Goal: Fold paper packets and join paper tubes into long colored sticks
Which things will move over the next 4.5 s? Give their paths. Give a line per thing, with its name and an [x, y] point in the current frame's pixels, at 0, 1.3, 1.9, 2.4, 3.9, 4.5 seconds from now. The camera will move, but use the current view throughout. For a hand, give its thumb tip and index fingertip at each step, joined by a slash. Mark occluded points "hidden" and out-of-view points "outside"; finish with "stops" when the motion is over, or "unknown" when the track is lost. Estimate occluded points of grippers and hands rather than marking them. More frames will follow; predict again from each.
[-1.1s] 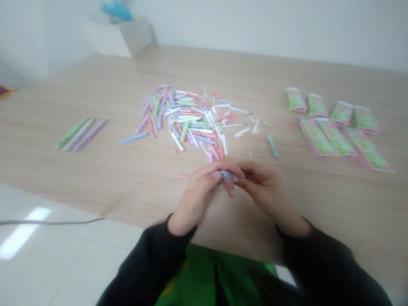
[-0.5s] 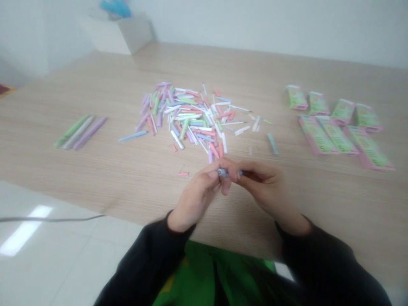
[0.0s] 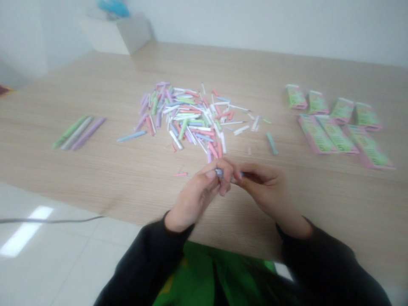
light blue pen barrel tube: [225, 173] [228, 172] [218, 162] [229, 169] [263, 203] [268, 206]
left hand: [217, 169]/[228, 187] [212, 159]/[221, 176] [223, 162]/[230, 166] [237, 171]/[234, 178] [225, 195]/[232, 197] [222, 193]/[230, 195]
right hand: [229, 178]/[230, 176] [239, 167]/[244, 164] [278, 140]/[277, 140] [265, 153]/[259, 147] [256, 200]/[254, 205] [260, 204]/[257, 206]

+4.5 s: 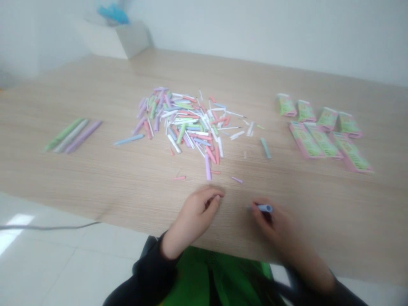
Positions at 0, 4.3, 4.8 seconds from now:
light blue pen barrel tube: [263, 208] hidden [212, 129]
right hand: [255, 207]/[253, 209] [186, 93]/[187, 96] [216, 125]/[206, 132]

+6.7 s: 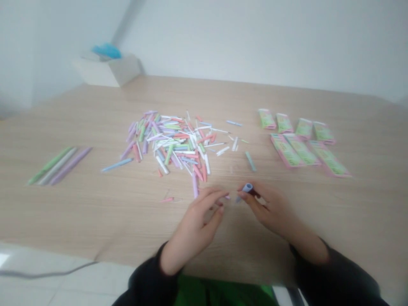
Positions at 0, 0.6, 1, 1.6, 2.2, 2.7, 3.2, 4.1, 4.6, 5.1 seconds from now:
light blue pen barrel tube: [245, 191] [243, 202] [184, 188] [177, 192] [199, 197] [198, 196] [192, 196] [198, 198] [200, 201] [200, 201]
left hand: [221, 208]/[232, 195] [221, 215]/[222, 189] [186, 192]/[186, 193] [177, 184]/[179, 197] [216, 187]/[217, 201] [212, 191]/[215, 205] [213, 190]/[215, 195] [215, 192]/[214, 200] [216, 196]/[216, 201] [217, 196]/[216, 204]
right hand: [238, 192]/[241, 199] [242, 202]/[243, 204] [215, 158]/[212, 161] unknown

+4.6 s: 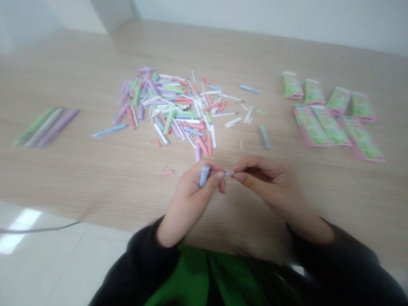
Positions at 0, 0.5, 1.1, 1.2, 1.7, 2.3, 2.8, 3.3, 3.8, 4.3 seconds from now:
light blue pen barrel tube: [204, 176] [203, 177] [198, 176] [198, 177] [202, 174] [197, 177] [208, 169] [223, 179] [233, 191] [228, 165]
small thin blue insert: [228, 173] [227, 175] [224, 181] [227, 184] [228, 180] [240, 171] [255, 177] [266, 172] hidden hidden
left hand: [223, 172]/[222, 177] [224, 173]/[223, 180] [221, 175]/[231, 177] [226, 179]/[227, 180] [231, 176]/[225, 176] [199, 145]/[207, 167] [202, 158]/[199, 171] [217, 177]/[214, 183] [230, 186]/[241, 201] [228, 164]/[236, 170]
right hand: [231, 176]/[234, 175] [231, 177]/[232, 178] [228, 183]/[229, 179] [229, 185]/[230, 180] [229, 182]/[230, 179] [234, 178]/[223, 165] [242, 176]/[245, 180] [251, 173]/[247, 175] [243, 183]/[216, 166] [248, 175]/[249, 134]

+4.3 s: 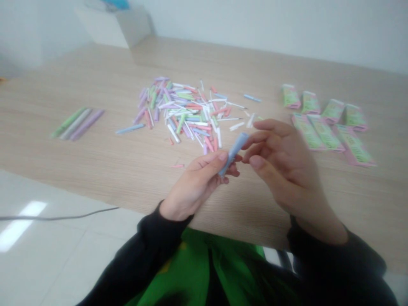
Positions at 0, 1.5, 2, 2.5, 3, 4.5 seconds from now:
light blue pen barrel tube: [233, 154] [208, 155] [214, 154] [222, 158] [232, 170] [203, 149]
left hand: [234, 152]/[239, 159] [208, 141]/[207, 152] [219, 144]/[214, 152] [230, 160]/[228, 164] [235, 170]/[238, 171] [205, 142]/[204, 144]
right hand: [248, 160]/[250, 128] [232, 168]/[227, 161] [233, 162]/[237, 165] [233, 163]/[229, 167] [227, 164]/[227, 168] [245, 157]/[239, 152]

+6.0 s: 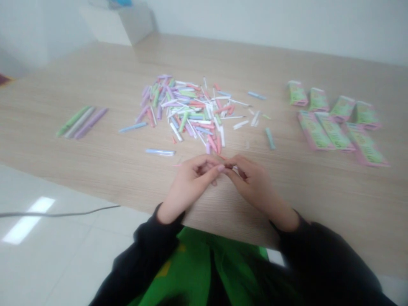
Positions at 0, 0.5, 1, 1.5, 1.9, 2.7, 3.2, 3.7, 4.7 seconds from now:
small thin blue insert: hidden [225, 169] [231, 168] [236, 167] [229, 171] [227, 173] [232, 176] [245, 176] [266, 175]
left hand: [225, 167]/[223, 171] [225, 165]/[219, 169] [221, 162]/[221, 158] [224, 166]/[222, 164] [227, 168]/[223, 169] [233, 172]/[227, 178] [237, 174]/[226, 181] [242, 165]/[228, 185] [186, 103]/[183, 99]
right hand: [223, 169]/[223, 173] [231, 170]/[223, 171] [238, 168]/[232, 163] [235, 171]/[235, 166] [235, 170]/[233, 173] [228, 172]/[228, 173] [230, 173]/[231, 180] [241, 169]/[238, 177] [271, 175]/[265, 182]

